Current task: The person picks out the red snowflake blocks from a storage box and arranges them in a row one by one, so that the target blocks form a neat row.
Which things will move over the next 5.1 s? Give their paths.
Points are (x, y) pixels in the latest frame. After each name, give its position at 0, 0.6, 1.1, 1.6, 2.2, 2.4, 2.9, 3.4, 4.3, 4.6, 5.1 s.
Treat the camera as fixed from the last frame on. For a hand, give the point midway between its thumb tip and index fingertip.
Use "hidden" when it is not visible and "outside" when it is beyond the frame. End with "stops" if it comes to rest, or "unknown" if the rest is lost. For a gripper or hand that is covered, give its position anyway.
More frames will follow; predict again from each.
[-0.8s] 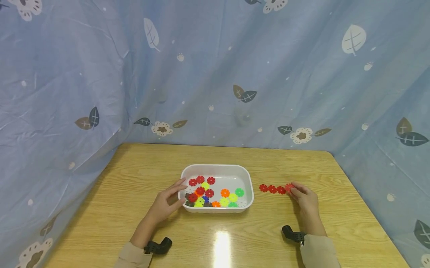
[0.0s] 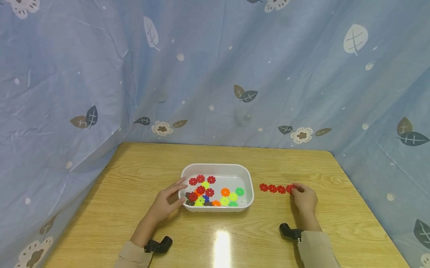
right hand: (296, 189) (297, 188) (287, 180) (260, 180) (229, 181) (220, 182) (209, 180) (208, 185) (209, 190) (209, 193) (210, 194)

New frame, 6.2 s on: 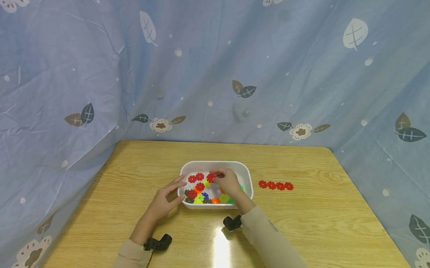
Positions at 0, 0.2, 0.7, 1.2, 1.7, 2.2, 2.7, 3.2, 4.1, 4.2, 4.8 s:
red snowflake block: (212, 176) (215, 175) (229, 174) (252, 172) (281, 178) (295, 183) (298, 185) stops
right hand: (212, 177) (215, 175) (231, 174) (256, 171) (284, 175) (299, 181) (303, 184) (304, 185) (301, 181) (295, 178) (251, 177)

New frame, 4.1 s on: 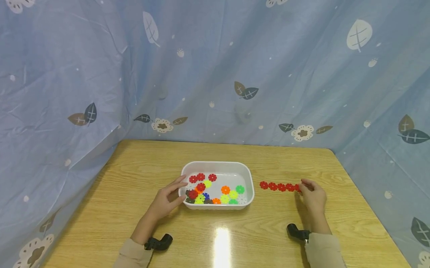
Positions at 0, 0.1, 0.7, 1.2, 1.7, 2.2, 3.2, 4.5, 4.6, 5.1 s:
red snowflake block: (201, 187) (201, 187) (201, 187) (201, 187) (201, 187) (201, 187) (200, 188) (202, 177) (203, 177) (216, 175)
right hand: (303, 183) (297, 180) (252, 178) (224, 180) (207, 178) (198, 176) (199, 186) (202, 177) (202, 176) (216, 174)

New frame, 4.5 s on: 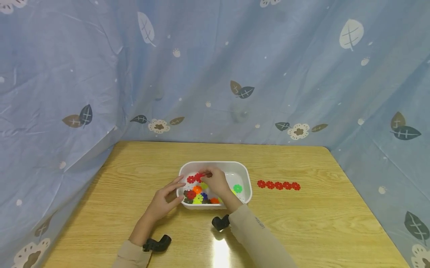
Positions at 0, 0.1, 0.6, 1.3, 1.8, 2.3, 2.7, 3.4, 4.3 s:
red snowflake block: (200, 176) (201, 176) (214, 174) (250, 177) (264, 184) (264, 192) stops
right hand: (200, 176) (200, 175) (214, 173) (253, 175) (268, 182) (267, 190) (266, 191) (264, 185) (242, 182)

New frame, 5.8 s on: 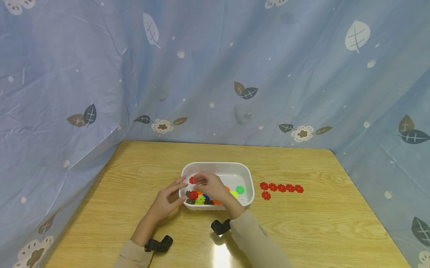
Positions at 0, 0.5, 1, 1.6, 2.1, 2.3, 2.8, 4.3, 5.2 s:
red snowflake block: (193, 195) (193, 195) (193, 195) (193, 194) (193, 193) (193, 193) (193, 196) (222, 177) (265, 182)
right hand: (193, 184) (193, 191) (191, 194) (192, 196) (192, 196) (193, 196) (192, 195) (224, 176) (268, 181)

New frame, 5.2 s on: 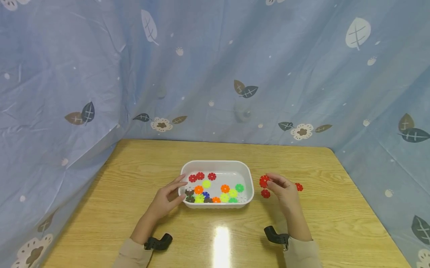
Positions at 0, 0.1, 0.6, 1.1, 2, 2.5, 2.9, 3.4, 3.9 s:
red snowflake block: (265, 180) (268, 181) (275, 188) (275, 193) stops
right hand: (268, 179) (271, 180) (279, 187) (279, 191) (279, 192) (274, 186) (261, 183) (238, 176) (217, 167)

